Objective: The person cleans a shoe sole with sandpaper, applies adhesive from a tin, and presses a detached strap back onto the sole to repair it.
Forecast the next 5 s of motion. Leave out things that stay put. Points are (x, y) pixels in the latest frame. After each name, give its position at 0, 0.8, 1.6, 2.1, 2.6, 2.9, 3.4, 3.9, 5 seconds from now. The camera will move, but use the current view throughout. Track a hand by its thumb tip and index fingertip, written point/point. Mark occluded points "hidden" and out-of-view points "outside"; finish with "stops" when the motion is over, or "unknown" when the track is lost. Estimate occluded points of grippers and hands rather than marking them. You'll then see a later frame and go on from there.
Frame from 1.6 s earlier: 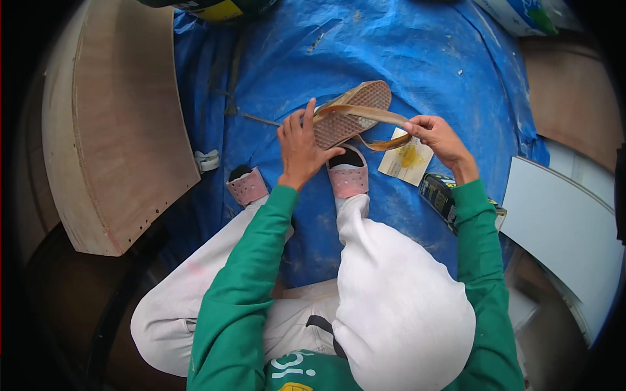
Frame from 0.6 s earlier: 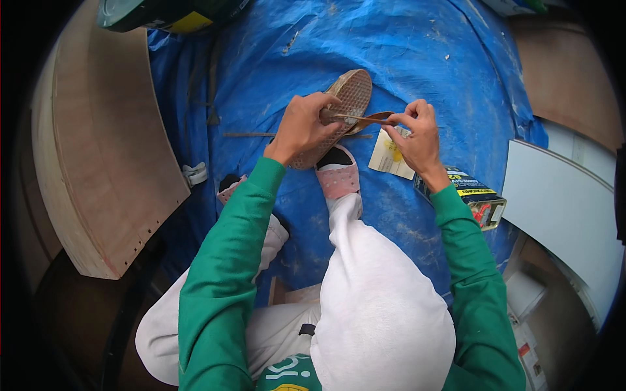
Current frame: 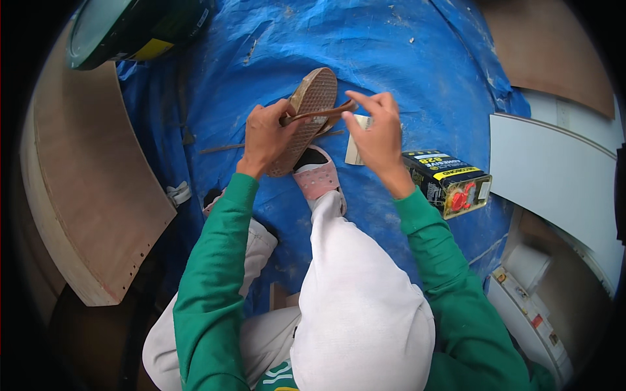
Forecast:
left hand: (306, 120)/(292, 118) (307, 114)/(308, 94) (301, 102)/(296, 90) (299, 99)/(293, 90) (305, 105)/(301, 92) (299, 103)/(294, 93) (296, 102)/(291, 92) (293, 104)/(288, 94) (293, 111)/(288, 95)
right hand: (354, 117)/(356, 100) (382, 161)/(389, 139) (386, 142)/(389, 139) (392, 140)/(384, 138) (331, 98)/(314, 95) (340, 110)/(328, 104) (304, 114)/(300, 97) (303, 124)/(297, 105) (320, 119)/(307, 101)

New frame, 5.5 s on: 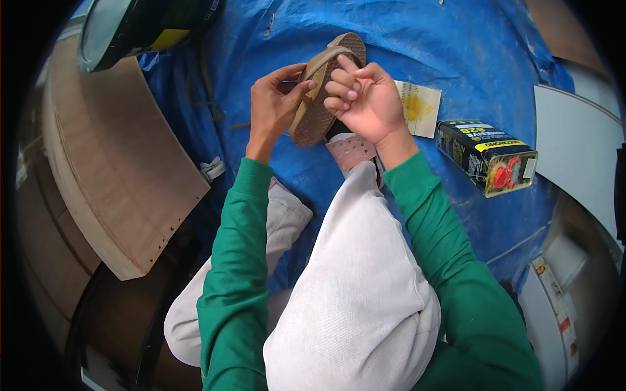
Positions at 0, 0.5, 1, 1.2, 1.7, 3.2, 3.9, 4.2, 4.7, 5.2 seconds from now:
left hand: (313, 82)/(307, 67) (314, 82)/(308, 69) (309, 83)/(301, 72) (302, 83)/(296, 72) (300, 83)/(293, 68) (283, 84)/(281, 71) (279, 78)/(275, 67) (276, 81)/(272, 71) (280, 79)/(276, 69) (280, 84)/(279, 70)
right hand: (358, 73)/(345, 64) (363, 67)/(335, 56) (335, 100)/(334, 71) (338, 105)/(331, 75) (323, 89)/(300, 79) (312, 115)/(298, 92) (401, 130)/(414, 107) (419, 128)/(417, 108) (403, 149)/(406, 125) (331, 123)/(312, 97)

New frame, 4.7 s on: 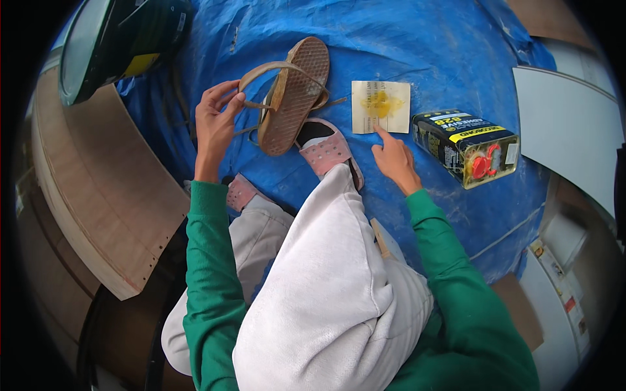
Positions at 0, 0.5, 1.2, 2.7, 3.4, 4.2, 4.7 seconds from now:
left hand: (243, 93)/(239, 83) (243, 98)/(241, 85) (240, 110)/(236, 94) (279, 89)/(271, 78) (277, 88)/(271, 81) stops
right hand: (378, 146)/(379, 121) (295, 131)/(276, 107) (268, 139)/(258, 108) (301, 83)/(280, 71) (298, 79)/(279, 78) (319, 50)/(286, 48) (304, 69)/(280, 71)

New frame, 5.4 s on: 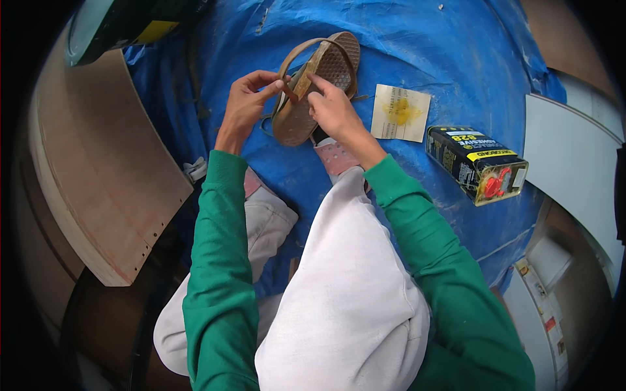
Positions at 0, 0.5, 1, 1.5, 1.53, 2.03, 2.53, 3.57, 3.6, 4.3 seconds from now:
left hand: (282, 83)/(283, 80) (281, 87)/(279, 83) (276, 88)/(274, 85) (278, 86)/(275, 81) (277, 87)/(275, 81) (271, 89)/(268, 84) (271, 89)/(267, 84) (304, 77)/(294, 72) stops
right hand: (310, 96)/(307, 81) (305, 95)/(286, 88) (301, 114)/(292, 98) (384, 120)/(391, 99) (388, 120)/(397, 99) (388, 141)/(395, 115) (418, 141)/(412, 116) (370, 118)/(356, 89) (371, 115)/(357, 86) (384, 114)/(364, 87)

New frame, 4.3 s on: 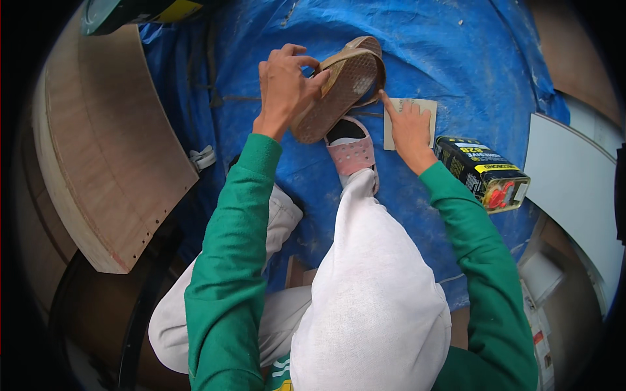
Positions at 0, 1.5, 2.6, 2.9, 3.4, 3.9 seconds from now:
left hand: (327, 73)/(317, 67) (342, 72)/(332, 66) (323, 68)/(311, 63) (319, 66)/(307, 62) (317, 65)/(306, 62) (316, 61)/(303, 60)
right hand: (399, 120)/(383, 91) (404, 111)/(380, 92) (396, 159)/(406, 133) (417, 153)/(414, 127) (425, 141)/(414, 116) (362, 127)/(357, 105)

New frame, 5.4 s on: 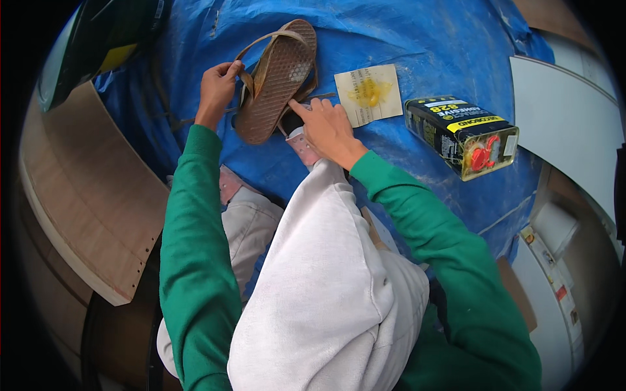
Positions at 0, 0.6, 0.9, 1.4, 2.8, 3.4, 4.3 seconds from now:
left hand: (241, 61)/(243, 67) (242, 60)/(245, 67) (242, 61)/(245, 67) (243, 62)/(246, 67) (221, 84)/(224, 82) (217, 105)/(222, 98) (216, 102)/(221, 96)
right hand: (313, 121)/(300, 98) (313, 124)/(310, 96) (306, 126)/(302, 97) (309, 135)/(293, 106) (255, 136)/(261, 95) (257, 142)/(258, 97) (239, 148)/(240, 99)

